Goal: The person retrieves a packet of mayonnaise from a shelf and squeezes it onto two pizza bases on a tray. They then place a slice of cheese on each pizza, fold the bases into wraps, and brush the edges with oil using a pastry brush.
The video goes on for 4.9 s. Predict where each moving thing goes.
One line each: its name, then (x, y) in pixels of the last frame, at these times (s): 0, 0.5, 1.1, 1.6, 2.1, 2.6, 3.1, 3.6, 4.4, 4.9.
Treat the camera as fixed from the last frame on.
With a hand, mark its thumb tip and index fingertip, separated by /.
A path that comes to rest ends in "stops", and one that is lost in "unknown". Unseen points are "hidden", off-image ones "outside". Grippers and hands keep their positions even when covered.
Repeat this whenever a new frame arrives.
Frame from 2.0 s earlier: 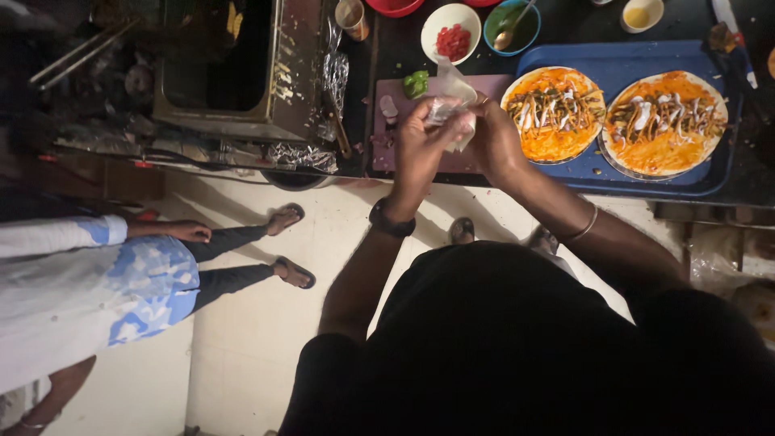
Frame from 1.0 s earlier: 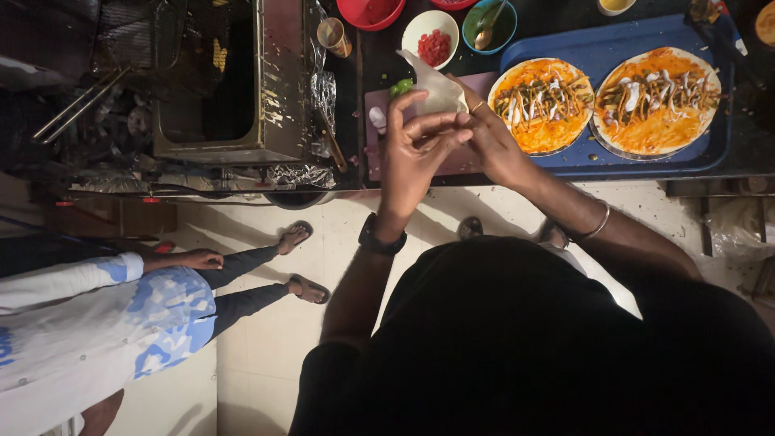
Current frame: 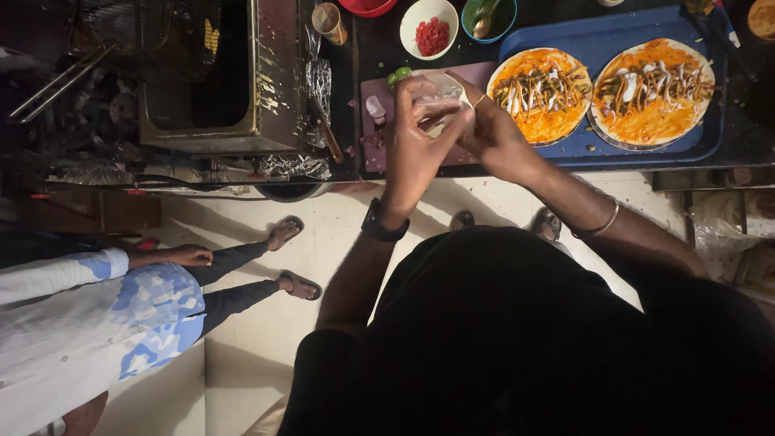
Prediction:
unwrapped cheese slice: (453, 102) (469, 124) (507, 101) (538, 96) (548, 74) (562, 69) (555, 63) (551, 73) (560, 72) (552, 72)
clear plastic cheese wrapper: (438, 94) (444, 111) (389, 88) (362, 151) (368, 146) stops
left hand: (469, 118)/(433, 85) (463, 117)/(456, 89) (368, 96)/(359, 71) (408, 108)/(412, 86) (557, 55)/(559, 53) (573, 36)/(576, 35) (565, 57)/(560, 33) (544, 67)/(539, 52) (545, 70)/(549, 59) (524, 43)/(532, 19)
right hand: (454, 134)/(448, 78) (476, 121)/(459, 102) (529, 97)/(520, 98) (541, 94)/(541, 88) (558, 67)/(569, 51) (578, 59)/(581, 55) (566, 68)/(584, 48) (577, 52)/(574, 42) (585, 50)/(578, 30) (589, 46)/(577, 35)

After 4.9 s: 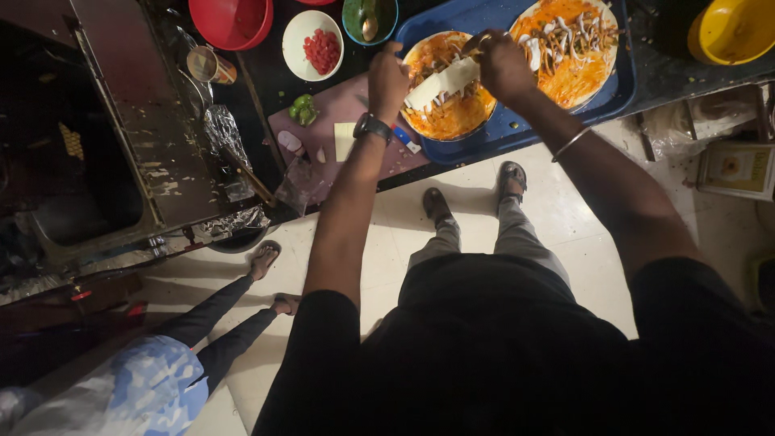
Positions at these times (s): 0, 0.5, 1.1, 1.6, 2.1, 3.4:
tortilla with sauce and filling: (447, 85) (453, 98) (454, 98) (457, 100) (457, 97) (441, 104)
left hand: (408, 54)/(406, 28) (416, 81)/(430, 70) (458, 86)/(450, 51) (462, 93)/(466, 59) (459, 90)/(459, 65) (461, 73)/(456, 61)
right hand: (470, 49)/(454, 39) (456, 46)/(453, 47) (474, 111)/(457, 95) (495, 137)/(470, 130) (479, 134)/(457, 124) (448, 77)/(445, 62)

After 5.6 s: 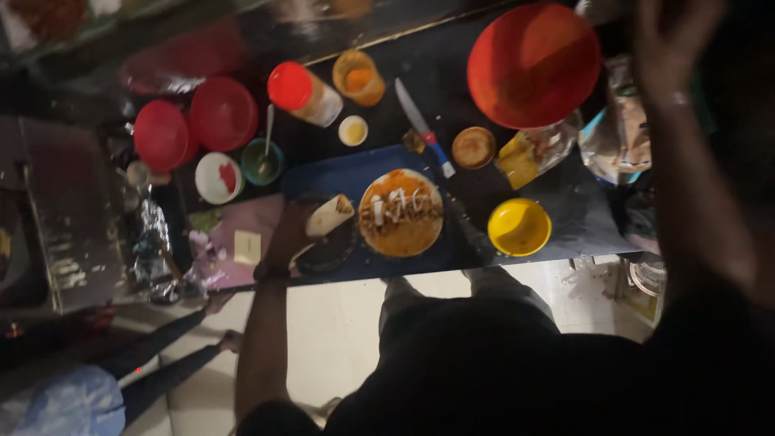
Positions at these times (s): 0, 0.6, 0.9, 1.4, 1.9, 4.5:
tortilla with sauce and filling: (325, 219) (312, 237) (297, 234) (294, 230) (290, 228) outside
blue-handled pastry brush: hidden (438, 164) (360, 165) (346, 159) (343, 155) hidden
left hand: (327, 241)/(322, 201) (321, 247)/(312, 214) (307, 238)/(307, 214) (295, 237)/(300, 207) (286, 233)/(293, 209) outside
right hand: (648, 17)/outside (486, 167)/(465, 165) (354, 180)/(351, 166) (336, 170)/(333, 160) (336, 157)/(334, 146) unknown

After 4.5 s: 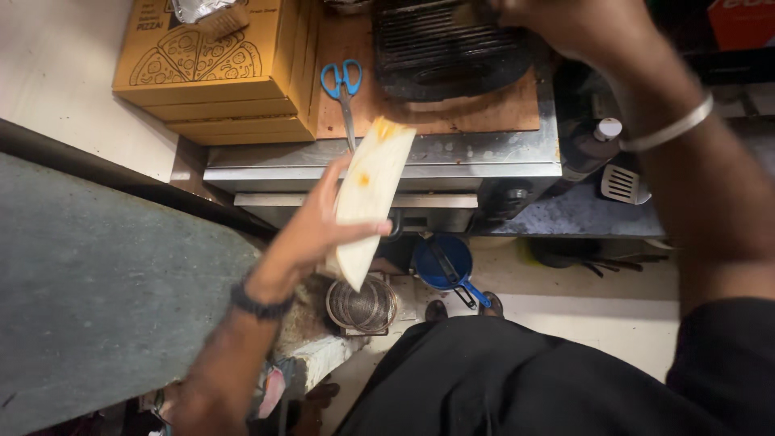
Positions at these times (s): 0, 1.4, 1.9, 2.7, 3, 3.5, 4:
tortilla with sauce and filling: (371, 199) (451, 31) (451, 31) hidden hidden hidden hidden
blue-handled pastry brush: (487, 10) (482, 48) (434, 63) (379, 291) outside outside outside
left hand: (386, 230)/(367, 157) outside (365, 161)/(348, 129) outside outside outside outside
right hand: (522, 6)/(526, 2) (490, 82)/(485, 67) (442, 65)/(439, 54) (414, 308)/(406, 296) outside outside outside

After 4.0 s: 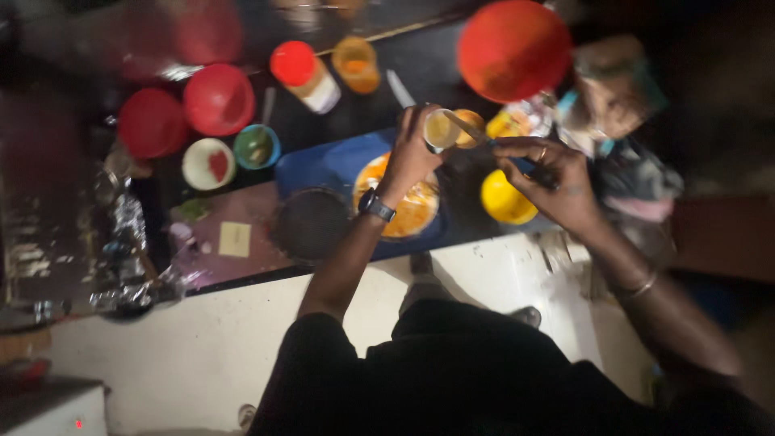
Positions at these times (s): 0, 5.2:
blue-handled pastry brush: (499, 149) outside
small white cup of oil: (441, 128) outside
right hand: (504, 172)/(499, 153) outside

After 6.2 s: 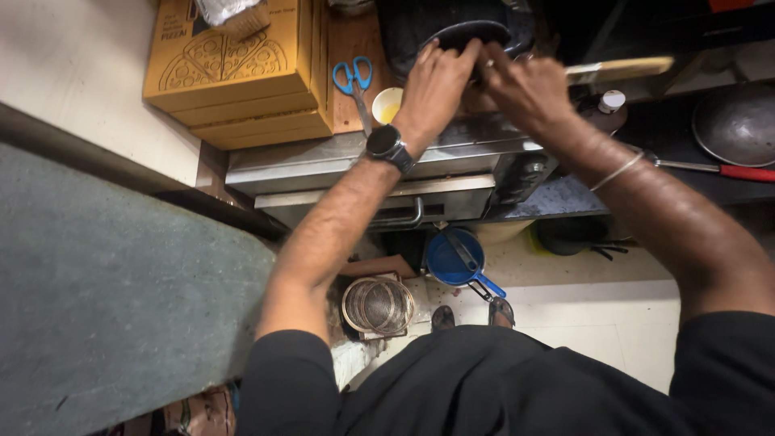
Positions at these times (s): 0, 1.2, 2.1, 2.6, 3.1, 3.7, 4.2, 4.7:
blue-handled pastry brush: (574, 73) (508, 364) outside outside outside outside outside outside
small white cup of oil: (389, 107) (404, 389) outside outside outside stops
left hand: (459, 64)/(475, 39) (433, 365)/(370, 359) outside outside outside outside outside outside
right hand: (479, 81)/(490, 48) (544, 378)/(517, 347) outside outside outside outside outside outside

